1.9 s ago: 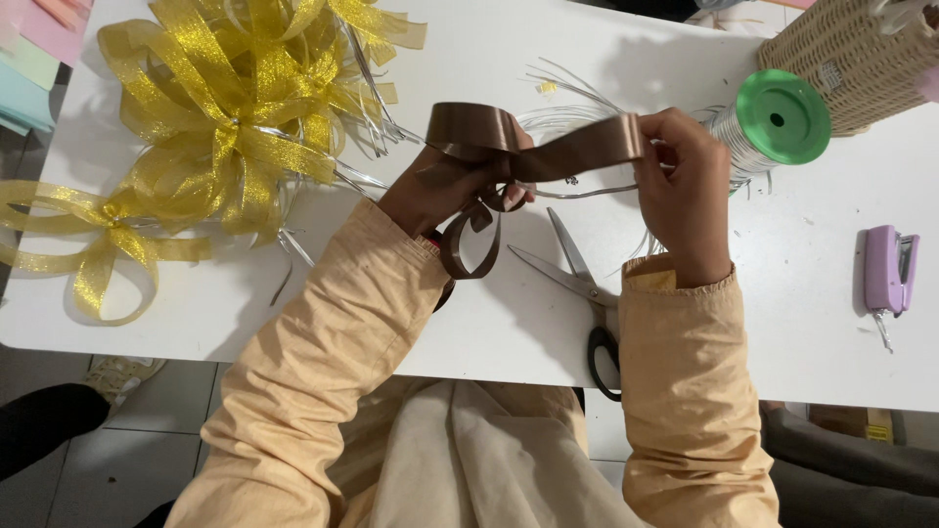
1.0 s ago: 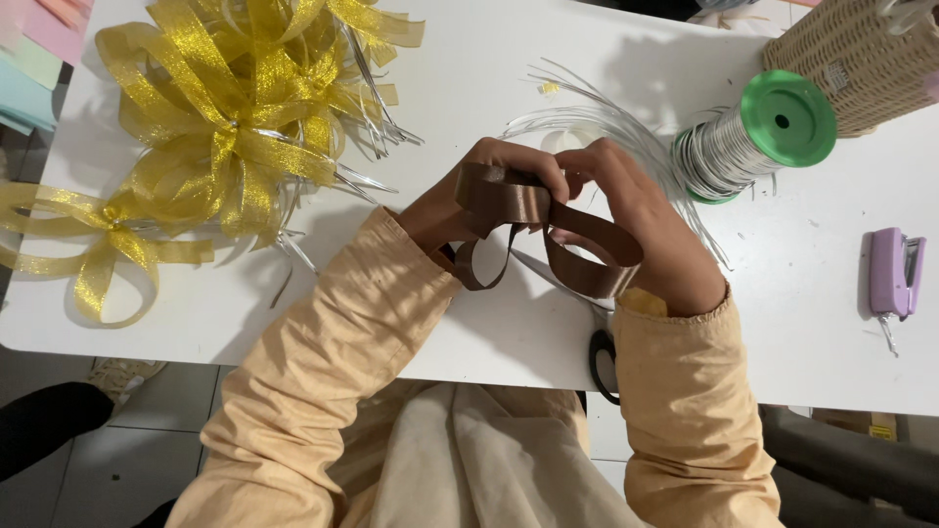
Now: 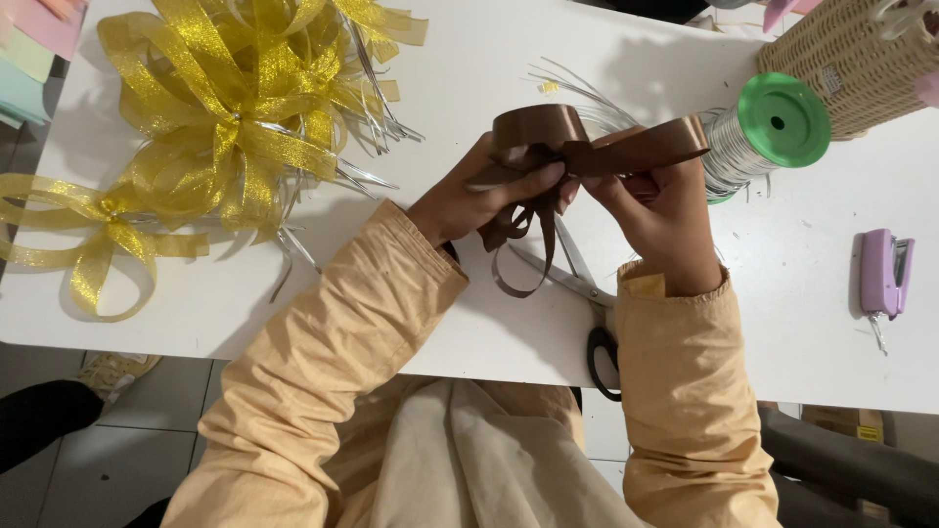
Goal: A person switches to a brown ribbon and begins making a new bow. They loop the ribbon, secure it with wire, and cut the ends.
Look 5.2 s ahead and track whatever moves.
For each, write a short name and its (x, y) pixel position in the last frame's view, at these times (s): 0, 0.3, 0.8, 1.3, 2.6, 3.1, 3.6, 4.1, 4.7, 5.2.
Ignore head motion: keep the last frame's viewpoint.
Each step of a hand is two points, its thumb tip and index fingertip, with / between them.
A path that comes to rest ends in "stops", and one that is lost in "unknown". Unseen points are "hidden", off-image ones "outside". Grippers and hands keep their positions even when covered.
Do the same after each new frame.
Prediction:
brown satin ribbon bow: (558, 164) (544, 149) (510, 161) (541, 200) (525, 163) (508, 148) (530, 152) (517, 161) (526, 153) (539, 170)
silver wire twist tie: (569, 177) (566, 169) (575, 157) (590, 178) (579, 180) (576, 153) (580, 169) (575, 158) (569, 174) (565, 185)
left hand: (569, 169)/(573, 176) (554, 154)/(561, 153) (560, 153)/(564, 145) (560, 180)/(568, 181) (566, 173)/(579, 164) (551, 158)/(554, 150) (576, 172)/(563, 163) (571, 146)/(569, 170) (567, 179)/(554, 161) (564, 170)/(534, 169)
right hand: (580, 164)/(582, 159) (577, 162)/(593, 164) (596, 165)/(593, 166) (577, 184)/(582, 159) (590, 170)/(590, 171) (583, 158)/(591, 154) (586, 157)/(579, 169) (574, 160)/(567, 170) (577, 176)/(561, 177) (560, 184)/(562, 177)

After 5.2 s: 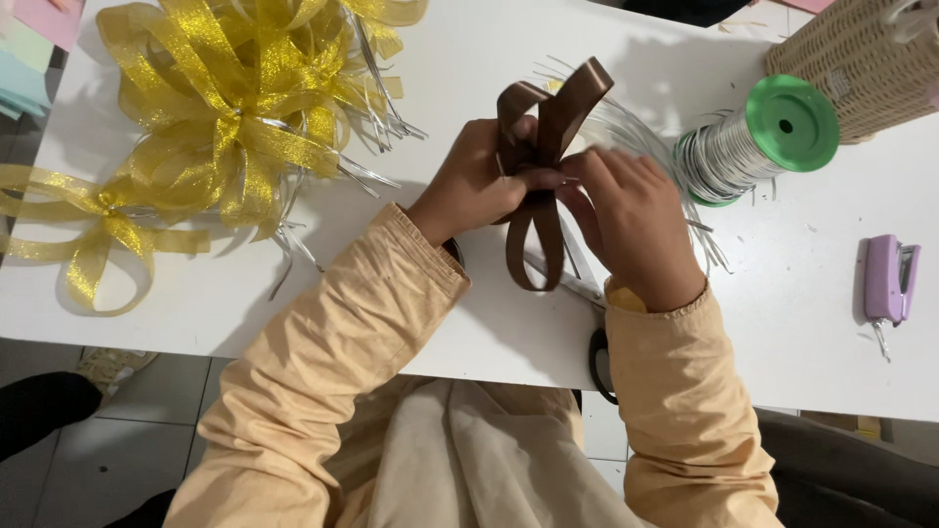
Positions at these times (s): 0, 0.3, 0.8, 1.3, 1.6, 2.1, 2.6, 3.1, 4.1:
brown satin ribbon bow: (543, 164) (540, 151) (549, 219) (519, 142) (526, 146) (539, 195) (521, 143) (539, 207) (522, 196)
silver wire twist tie: (569, 180) (569, 176) (569, 167) (568, 157) (565, 166) (562, 165) (559, 164) hidden hidden
left hand: (568, 165)/(538, 164) (573, 163)/(564, 161) (574, 194)/(569, 193) (572, 164)/(559, 156) (571, 166)/(557, 162) (564, 197)/(545, 193) (569, 171)/(552, 168) (551, 211)/(544, 212) (545, 199)/(540, 188)
right hand: (564, 179)/(566, 172) (572, 171)/(568, 174) (594, 209)/(581, 222) (564, 165)/(567, 161) (575, 164)/(565, 166) (584, 207)/(574, 210) (559, 164)/(558, 166) (563, 208)/(564, 232) (565, 205)/(565, 222)

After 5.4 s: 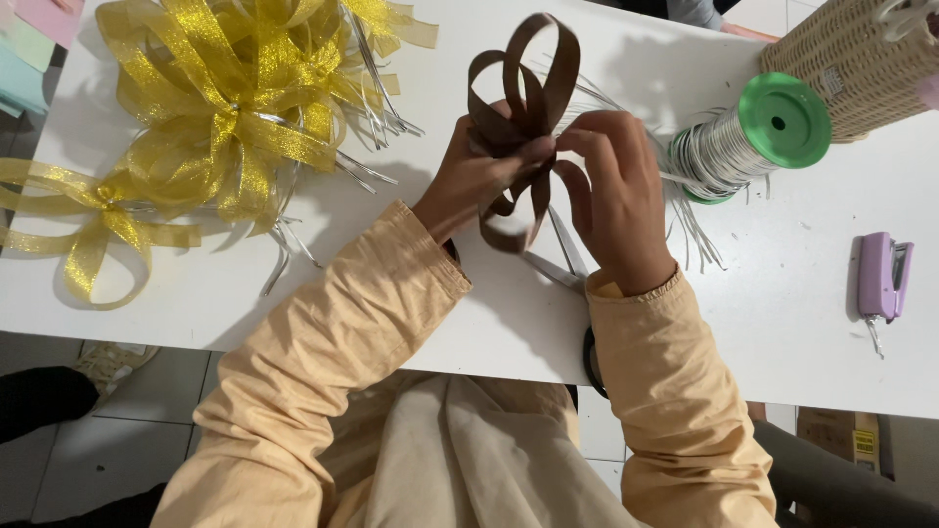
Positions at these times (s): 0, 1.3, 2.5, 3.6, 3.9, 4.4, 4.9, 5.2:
brown satin ribbon bow: (525, 135) (527, 183) (515, 177) (577, 113) (551, 124) (552, 143) (530, 139) (541, 147)
silver wire twist tie: hidden hidden hidden (583, 161) (565, 151) (572, 167) hidden hidden
left hand: (552, 151)/(552, 130) (543, 163)/(550, 168) (519, 146)/(530, 144) (522, 91)/(515, 89) (497, 74)/(461, 85) (517, 88)/(509, 102) (514, 124)/(513, 118) (538, 144)/(526, 128)
right hand: (566, 149)/(566, 148) (563, 161)/(562, 159) (560, 155)/(563, 159) (587, 149)/(589, 174) (582, 156)/(583, 180) (577, 156)/(593, 190) (567, 150)/(572, 132) (559, 170)/(567, 154)

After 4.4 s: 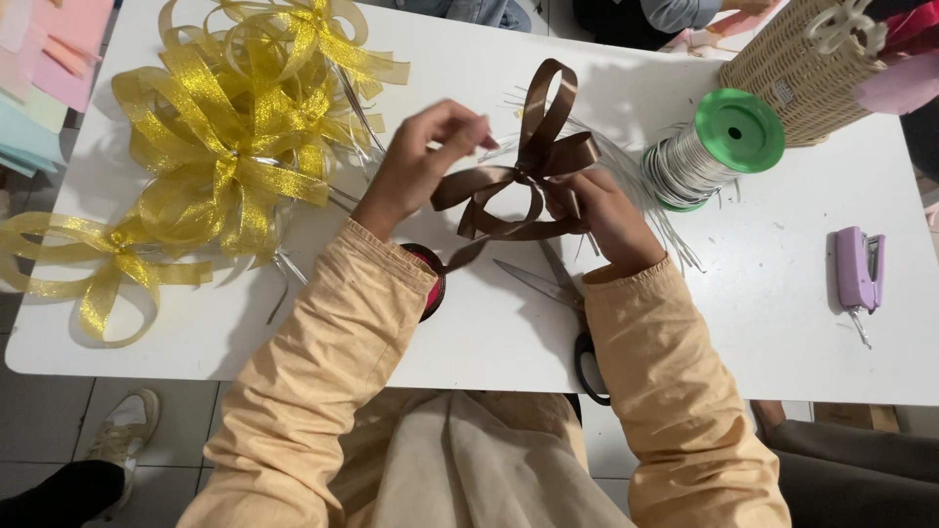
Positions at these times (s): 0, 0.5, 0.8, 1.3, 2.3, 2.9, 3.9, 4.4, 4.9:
brown satin ribbon bow: (528, 169) (507, 166) (518, 172) (501, 185) (503, 173) (500, 169) (492, 152) (440, 78) (524, 153)
left hand: (488, 123)/(485, 135) (492, 154)/(491, 149) (515, 170)/(504, 157) (505, 163)/(509, 153) (485, 162)/(492, 160) (503, 170)/(508, 154) (482, 146)/(487, 161) (425, 68)/(424, 98) (509, 147)/(514, 160)
right hand: (553, 179)/(569, 208) (542, 173)/(544, 157) (538, 192)/(543, 177) (525, 195)/(522, 196) (537, 175)/(544, 177) (542, 185)/(534, 167) (536, 183)/(539, 180) (583, 149)/(614, 184) (553, 176)/(557, 165)

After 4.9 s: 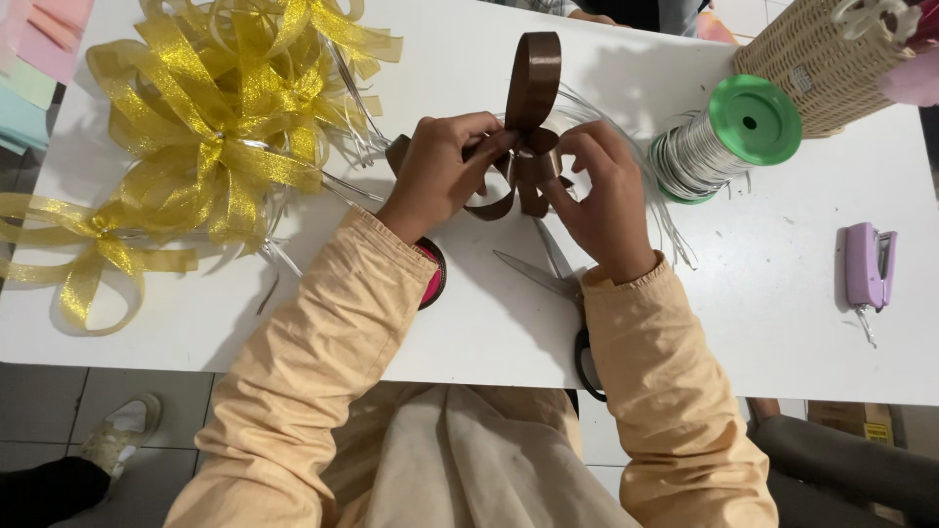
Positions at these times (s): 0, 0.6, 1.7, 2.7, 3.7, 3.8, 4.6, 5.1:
brown satin ribbon bow: (525, 141) (515, 144) (503, 131) (472, 183) (510, 195) (510, 195) (511, 166) (516, 171)
black-handled scissors: (569, 289) (569, 289) (569, 289) (569, 289) (569, 289) (569, 289) (582, 299) (607, 311)
left hand: (510, 134)/(515, 148) (504, 140)/(513, 150) (492, 125)/(499, 142) (558, 149)/(559, 121) (540, 182)/(517, 195) (539, 179)/(515, 196) (529, 132)/(498, 169) (534, 137)/(510, 170)
right hand: (556, 165)/(560, 153) (541, 176)/(550, 177) (556, 160)/(558, 160) (547, 173)/(546, 178) (578, 147)/(586, 147) (579, 144)/(588, 146) (592, 358)/(629, 314) (625, 362)/(645, 348)

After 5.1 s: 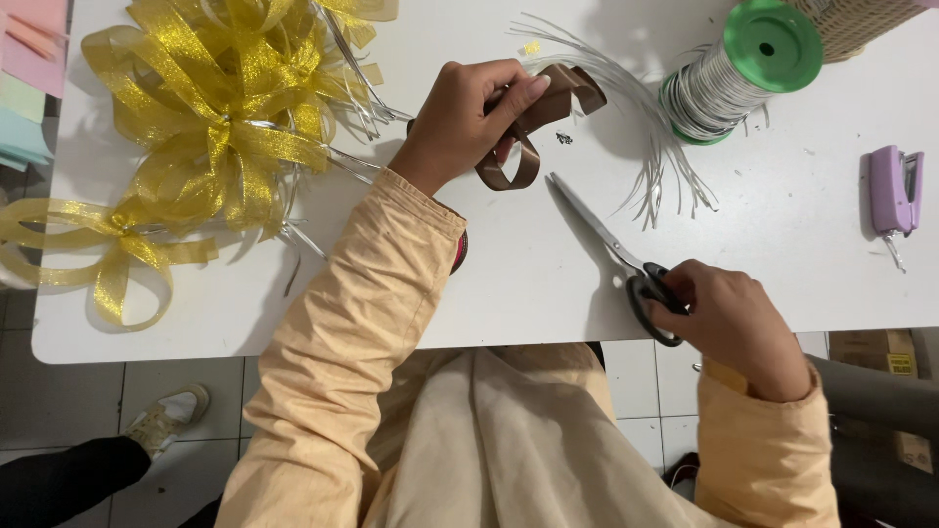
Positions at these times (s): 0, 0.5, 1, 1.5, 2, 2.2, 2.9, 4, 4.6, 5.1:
brown satin ribbon bow: (528, 120) (539, 120) (541, 155) (543, 155) (539, 157) (530, 123) (494, 72) (617, 94) (570, 127) (580, 114)
black-handled scissors: (628, 261) (613, 261) (600, 219) (598, 225) (602, 230) (628, 224) (605, 246) (585, 228) stops
silver wire twist tie: hidden hidden hidden hidden hidden hidden hidden (585, 129) (574, 200) (601, 197)
left hand: (545, 81)/(522, 121) (559, 93)/(537, 123) (578, 129)/(546, 155) (579, 129)/(548, 157) (578, 128)/(553, 157) (543, 71)/(531, 97) (486, 45)/(501, 39) (551, 81)/(554, 65) (563, 141)/(562, 124) (433, 106)/(433, 87)
right hand: (650, 311)/(668, 296) (646, 316)/(590, 312) (611, 263)/(571, 267) (603, 269)/(578, 276) (600, 265)/(588, 286) (611, 269)/(612, 267) (631, 292)/(650, 247) (616, 103)/(638, 104) (581, 140)/(586, 131) (600, 108)/(599, 113)

